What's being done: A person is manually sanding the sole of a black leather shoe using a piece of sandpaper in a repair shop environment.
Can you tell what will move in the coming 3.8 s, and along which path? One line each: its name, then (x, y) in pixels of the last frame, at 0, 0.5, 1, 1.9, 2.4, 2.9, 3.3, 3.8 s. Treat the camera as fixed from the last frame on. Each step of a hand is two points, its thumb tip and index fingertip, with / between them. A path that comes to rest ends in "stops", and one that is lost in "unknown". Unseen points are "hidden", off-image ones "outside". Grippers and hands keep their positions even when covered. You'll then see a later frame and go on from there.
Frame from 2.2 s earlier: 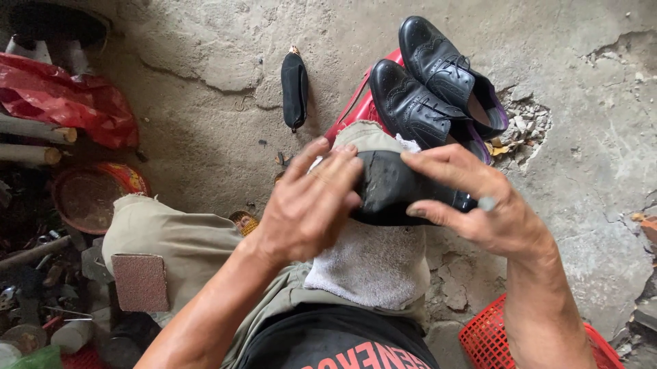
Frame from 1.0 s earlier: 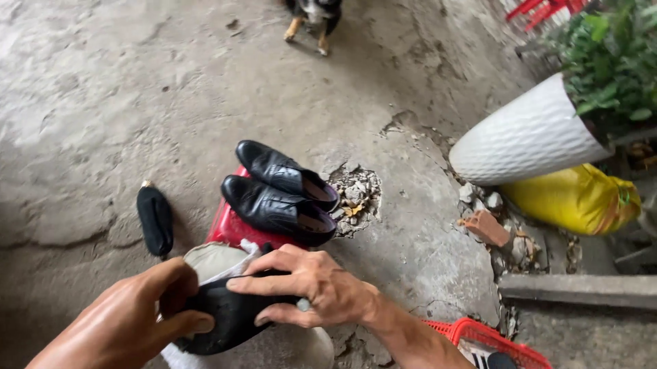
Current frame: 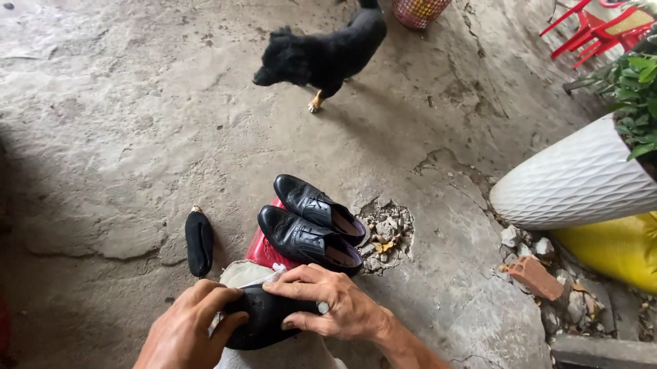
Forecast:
black pointed high-heel shoe: (262, 315) (261, 314) (262, 301) (270, 296) (280, 302) (267, 301) (257, 308) (255, 307)
left hand: (244, 318)/(241, 297) (240, 316)/(227, 304) (218, 315)/(215, 297) (274, 316)/(256, 278) (282, 300)/(262, 278) (240, 313)/(234, 291) (237, 340)/(221, 308) (238, 334)/(231, 324)

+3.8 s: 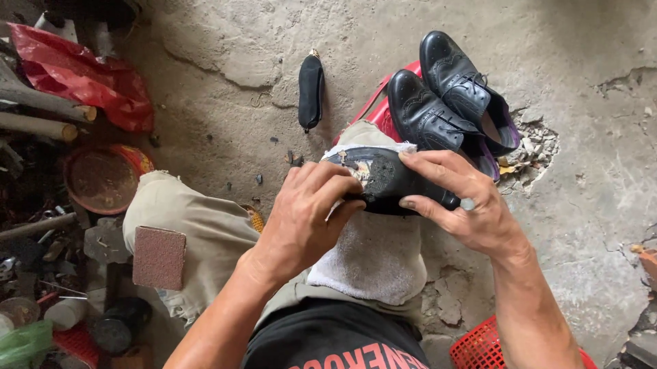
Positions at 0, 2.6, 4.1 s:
brown sandpaper square: (159, 257) (229, 186) (322, 172)
left hand: (363, 202)/(359, 189) (211, 220)/(222, 173) (309, 168)/(301, 157)

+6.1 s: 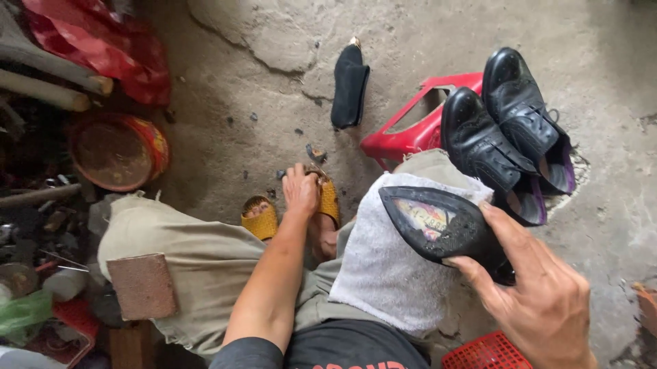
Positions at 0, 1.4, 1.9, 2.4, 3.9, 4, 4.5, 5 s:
black pointed high-heel shoe: (450, 227) hidden hidden (451, 199) (441, 262) (434, 254) (437, 244) (435, 235)
brown sandpaper square: (142, 286) (142, 286) (142, 286) (142, 286) (395, 227) (378, 204) (340, 191) (237, 220)

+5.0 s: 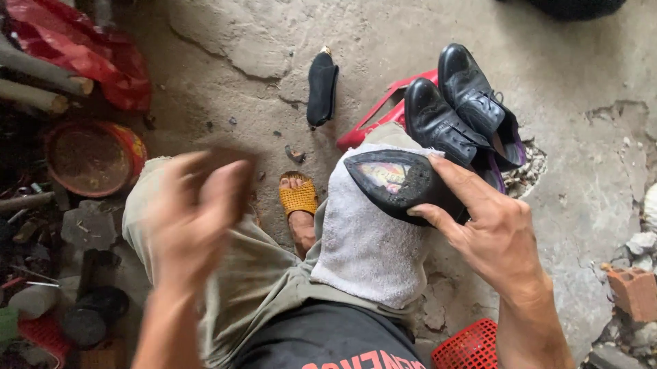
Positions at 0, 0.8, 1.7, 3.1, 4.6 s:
brown sandpaper square: (226, 182) (157, 248) stops
left hand: (237, 171)/(214, 155) (365, 208)/(354, 178) (375, 208)/(358, 191) (378, 207)/(363, 194) (353, 206)/(351, 173)
right hand: (417, 209)/(433, 158) (402, 209)/(423, 160) (401, 206)/(422, 158) (402, 203)/(422, 158) (400, 200)/(421, 156)

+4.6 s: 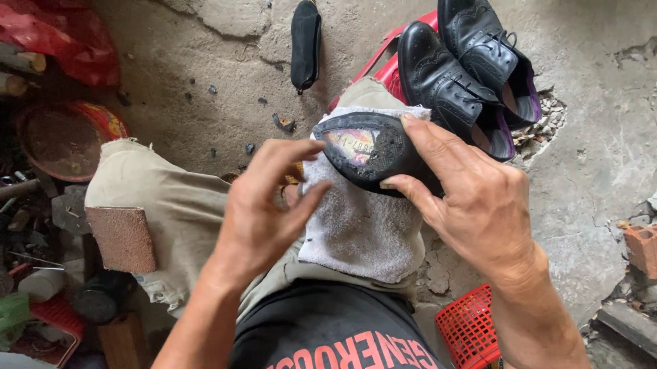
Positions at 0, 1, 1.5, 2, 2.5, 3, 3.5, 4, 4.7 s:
black pointed high-heel shoe: (378, 151) (377, 152) (378, 150) (379, 149) (379, 150) (381, 155) (381, 157) (376, 163) (386, 163)
brown sandpaper square: (120, 239) (120, 239) (120, 239) (120, 239) (120, 239) (120, 239) (121, 239) (315, 166) (311, 115)
left hand: (329, 186)/(323, 147) (336, 184)/(330, 159) (357, 180)/(357, 161) (366, 185)/(358, 166) (367, 179)/(358, 162) (319, 161)/(323, 159) (136, 219)/(19, 224) (310, 147)/(307, 133) (308, 95)/(299, 109)

